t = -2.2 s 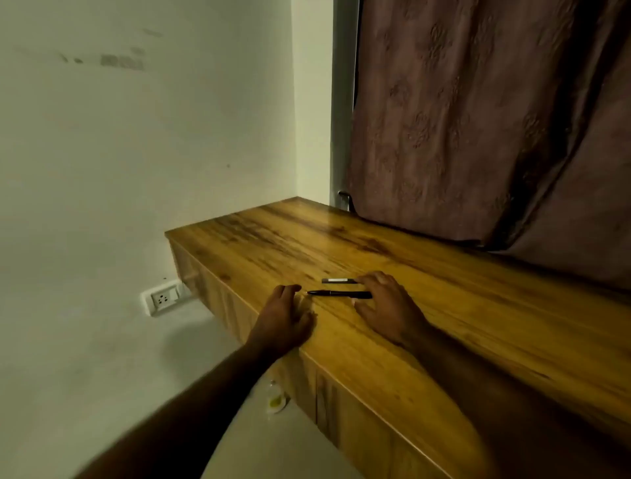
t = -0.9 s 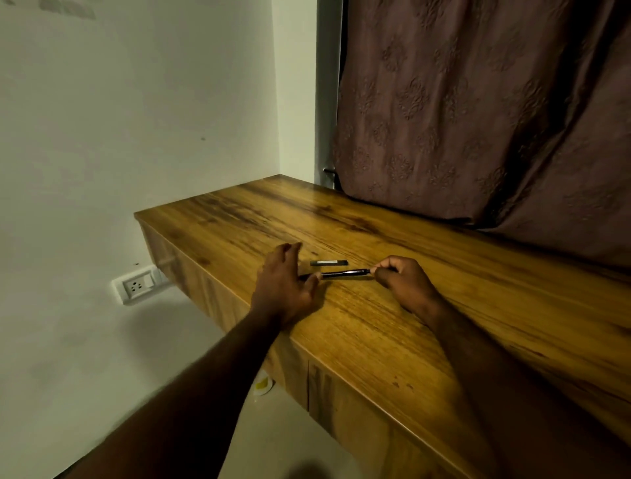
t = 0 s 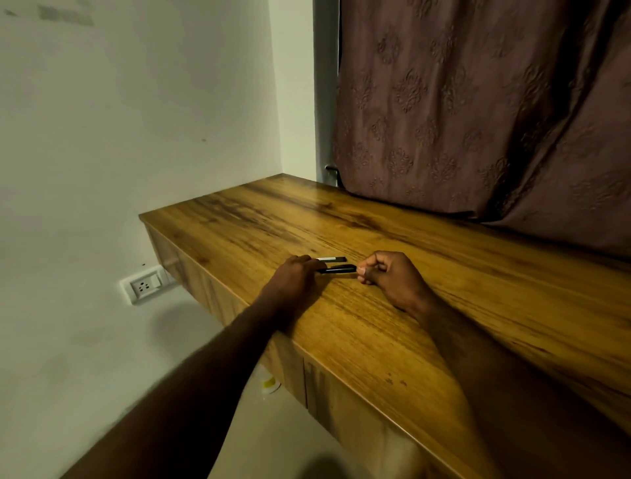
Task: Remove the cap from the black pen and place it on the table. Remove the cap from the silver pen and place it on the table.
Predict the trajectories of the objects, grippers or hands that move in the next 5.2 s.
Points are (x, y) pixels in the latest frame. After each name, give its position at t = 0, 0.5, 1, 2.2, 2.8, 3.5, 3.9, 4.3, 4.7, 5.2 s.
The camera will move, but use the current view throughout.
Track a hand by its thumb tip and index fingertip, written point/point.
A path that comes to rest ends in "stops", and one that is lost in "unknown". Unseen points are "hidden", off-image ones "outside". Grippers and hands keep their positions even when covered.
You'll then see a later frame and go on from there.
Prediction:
black pen's small pointed cap: (359, 269) (389, 263) (395, 268) (401, 259) stops
tiny pale eraser plug: hidden hidden hidden hidden (360, 263) (359, 265) (360, 266) (363, 267) (404, 271) (404, 271)
left hand: (329, 274)/(328, 263) (327, 273)/(324, 263) (326, 272)/(324, 263) (326, 273)/(323, 263) (333, 275)/(329, 263) (324, 272)/(320, 269) (327, 271)/(324, 273) (321, 278)/(323, 277) (319, 279)/(320, 282) (321, 277)/(325, 274)
right hand: (359, 269)/(357, 270) (395, 262)/(383, 262) (404, 268)/(389, 268) (400, 262)/(408, 246) (362, 262)/(358, 265) (361, 265)/(358, 266) (362, 267)/(358, 268) (368, 268)/(364, 267) (405, 269)/(402, 270) (403, 271)/(404, 270)

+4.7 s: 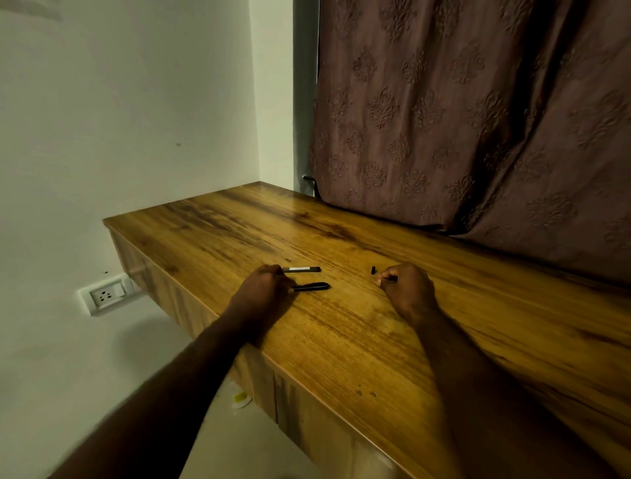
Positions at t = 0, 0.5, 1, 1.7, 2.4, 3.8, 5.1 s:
black mechanical pen: (297, 287) (298, 288) (306, 286) (307, 285) (312, 285) (283, 287) (283, 287)
silver pen-like lead case: (301, 270) (301, 270) (301, 270) (300, 268) (293, 243) (321, 277) (335, 284)
silver case's short black cap: (317, 269) (317, 269) (317, 269) (316, 268) (305, 235) (368, 268) (340, 301)
left hand: (292, 289)/(293, 292) (294, 287)/(299, 283) (304, 284)/(306, 274) (277, 268)/(275, 257) (288, 250)/(288, 251) (333, 277)/(322, 286) (337, 297)/(338, 280)
right hand: (377, 279)/(374, 281) (375, 281)/(377, 280) (383, 278)/(382, 275) (327, 286)/(327, 274) (335, 282)/(333, 281) (372, 267)/(365, 269) (358, 285)/(354, 294)

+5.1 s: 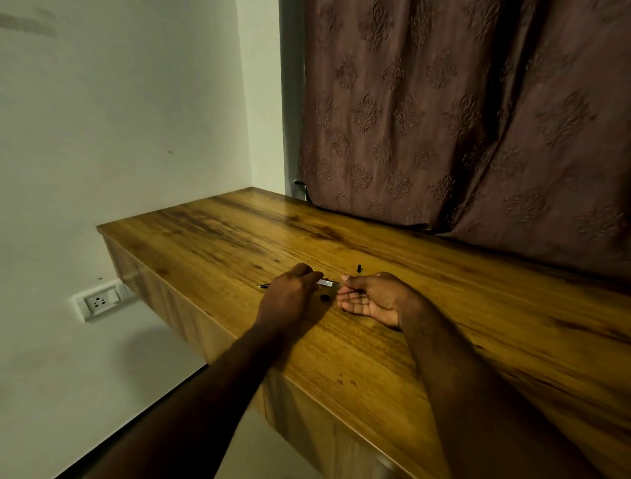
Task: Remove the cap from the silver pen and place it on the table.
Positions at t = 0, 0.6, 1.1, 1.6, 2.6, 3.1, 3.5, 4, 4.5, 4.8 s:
silver pen-like lead case: (320, 281) (329, 283) (329, 283) (331, 283) (335, 281) (331, 280) (330, 278) (328, 277) stops
left hand: (322, 293)/(323, 278) (320, 293)/(326, 277) (322, 292)/(327, 279) (321, 291)/(328, 277) (321, 293)/(329, 281) (319, 292)/(325, 282) (323, 288)/(329, 274) (335, 293)/(326, 277) (335, 288)/(327, 275) (332, 288)/(325, 276)
right hand: (342, 282)/(339, 291) (341, 278)/(339, 289) (340, 276)/(339, 294) (342, 279)/(339, 292) (341, 278)/(341, 292) (344, 274)/(341, 293) (346, 269)/(341, 289) (346, 269)/(342, 276) (351, 267)/(348, 271) (352, 270)/(349, 269)

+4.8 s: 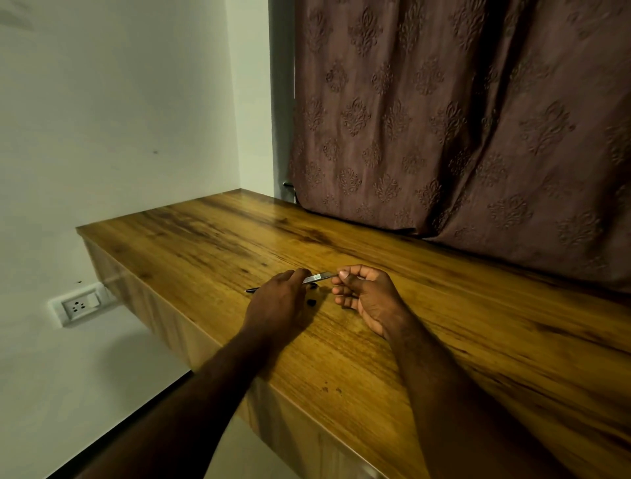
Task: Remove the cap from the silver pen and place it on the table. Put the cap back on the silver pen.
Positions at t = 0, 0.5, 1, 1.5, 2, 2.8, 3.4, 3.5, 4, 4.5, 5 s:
silver pen-like lead case: (312, 279) (311, 278) (311, 277) (310, 276) (303, 271) (302, 274) (303, 275) (303, 276) (302, 276) (300, 275) (296, 273)
thin pencil lead: (334, 275) (334, 272) (334, 272) (334, 270) (376, 275) (355, 280) (348, 282) (348, 282) (343, 280) (335, 288) hidden
left hand: (319, 292)/(312, 281) (321, 291)/(311, 282) (320, 290)/(311, 281) (317, 291)/(310, 279) (309, 281)/(301, 275) (306, 283)/(301, 281) (303, 285)/(300, 281) (304, 285)/(302, 280) (303, 284)/(300, 278) (301, 282)/(298, 275) (293, 277)/(294, 273)
right hand: (340, 274)/(336, 274) (341, 268)/(338, 268) (339, 264)/(331, 273) (341, 268)/(338, 269) (373, 257)/(372, 258) (360, 274)/(359, 280) (360, 275)/(358, 279) (360, 275)/(359, 280) (356, 270)/(357, 275) (342, 290)/(333, 287) (316, 294)/(317, 296)

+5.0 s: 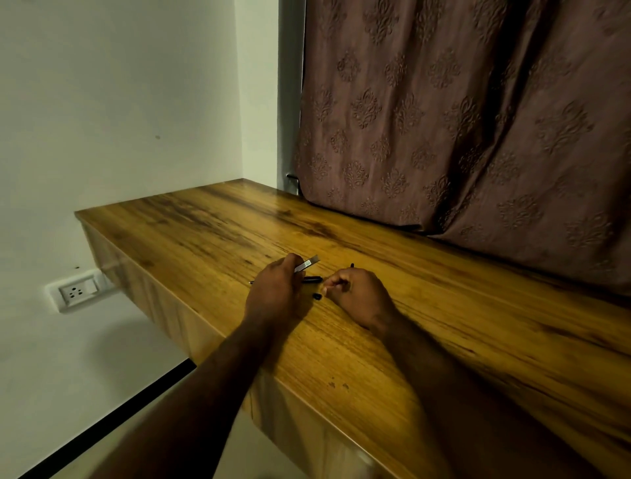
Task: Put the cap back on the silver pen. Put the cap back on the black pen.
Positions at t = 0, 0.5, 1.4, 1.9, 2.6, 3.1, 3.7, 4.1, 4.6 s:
silver pen-like lead case: (303, 266) (306, 269) (311, 276) (315, 278) (263, 255) (272, 260) stops
silver case's short black cap: (317, 296) (335, 272) (329, 274) (330, 277) (275, 254) (287, 260) stops
left hand: (300, 270)/(300, 266) (302, 274)/(305, 271) (312, 280)/(311, 283) (310, 284)/(314, 277) (261, 262)/(255, 264) (245, 267)/(226, 249) (262, 368)/(271, 338) (253, 374)/(270, 339) (247, 369)/(262, 348)
right hand: (322, 288)/(323, 290) (338, 269)/(338, 267) (334, 274)/(328, 270) (335, 276)/(341, 266) (344, 267)/(340, 272) (337, 282)/(338, 288) (258, 382)/(267, 351) (259, 380)/(254, 357) (266, 369)/(259, 345)

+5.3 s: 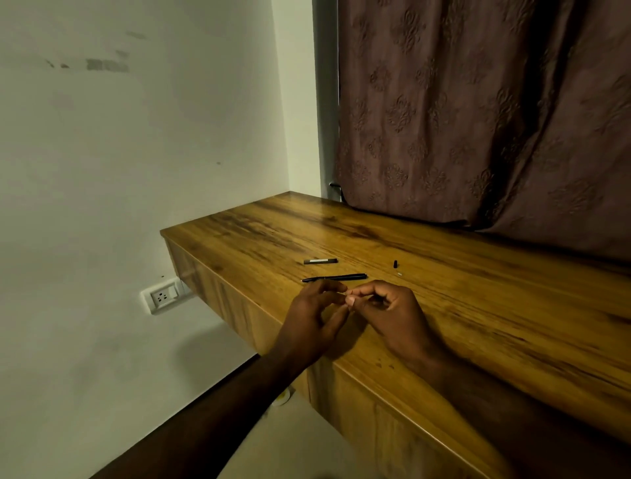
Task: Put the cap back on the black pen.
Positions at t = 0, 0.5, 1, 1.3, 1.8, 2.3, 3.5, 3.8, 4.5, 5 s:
black mechanical pen: (334, 278) (334, 278) (340, 280) (347, 273) stops
thin pencil lead: (345, 294) (368, 283) (394, 277) (396, 270) (384, 267) (382, 268) (375, 269) hidden hidden hidden
left hand: (351, 303)/(350, 299) (371, 292)/(367, 288) (349, 278)/(348, 279) (366, 280)/(355, 273) (363, 276)/(359, 270) (368, 275)/(362, 271) (367, 275)/(361, 271) (368, 273)/(360, 270) (359, 275)/(358, 269) (359, 273)/(358, 266)
right hand: (348, 298)/(345, 292) (377, 281)/(373, 282) (393, 275)/(390, 274) (410, 260)/(408, 259) (396, 258)/(393, 258) (396, 255)/(392, 256) (377, 269)/(375, 269) (379, 267)/(376, 264) (383, 268)/(376, 262) (411, 269)/(406, 268)

